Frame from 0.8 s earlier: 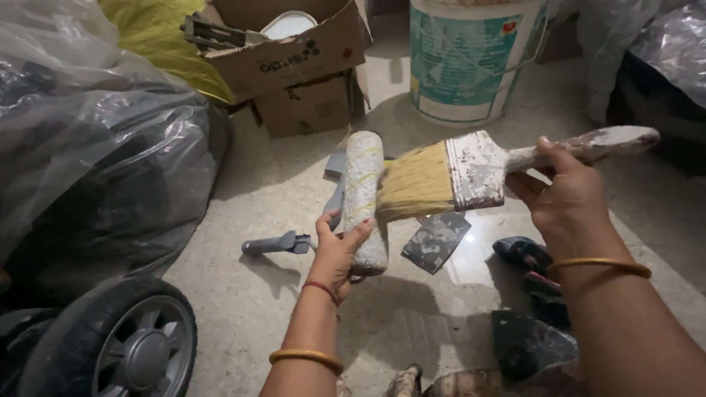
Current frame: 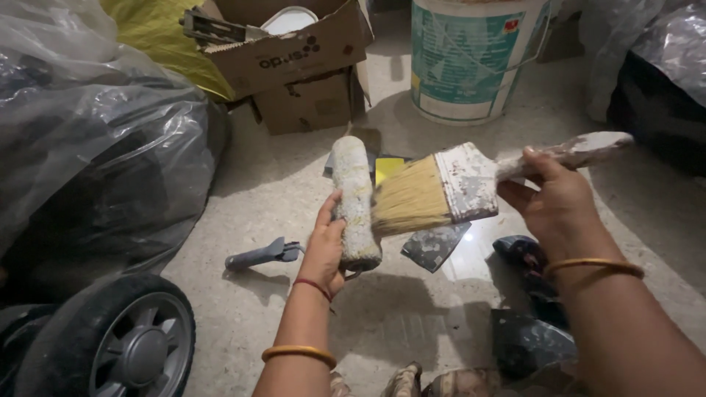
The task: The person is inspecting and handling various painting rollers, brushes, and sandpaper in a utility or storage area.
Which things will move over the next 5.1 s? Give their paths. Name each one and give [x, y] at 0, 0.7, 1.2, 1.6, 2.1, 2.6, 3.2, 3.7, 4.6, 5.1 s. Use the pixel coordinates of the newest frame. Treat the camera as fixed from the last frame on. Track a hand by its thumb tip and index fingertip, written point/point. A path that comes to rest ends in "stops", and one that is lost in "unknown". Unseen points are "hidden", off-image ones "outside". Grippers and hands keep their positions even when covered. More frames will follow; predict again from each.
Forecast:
paint roller with grey handle: [355, 204] [338, 192] [339, 195] [346, 195] [358, 200] [366, 220] [366, 216] [350, 221] [353, 227] [344, 219]
wide paint-stained brush with yellow bristles: [474, 181] [473, 184] [456, 181] [483, 174] [480, 174] [464, 164] [480, 166] [467, 171] [478, 161] [455, 173]
left hand: [345, 221]/[343, 189] [345, 209]/[324, 189] [333, 217]/[323, 186] [333, 205]/[332, 191] [353, 218]/[339, 195] [357, 232]/[350, 190] [358, 232]/[354, 194] [350, 211]/[347, 205] [356, 225]/[336, 192] [336, 209]/[328, 190]
right hand: [528, 151]/[532, 151] [527, 153]/[527, 154] [509, 150]/[507, 154] [541, 144]/[538, 148] [535, 148]/[536, 151] [525, 135]/[518, 139] [541, 135]/[539, 135] [526, 139]/[528, 139] [537, 137]/[535, 142] [512, 146]/[509, 148]

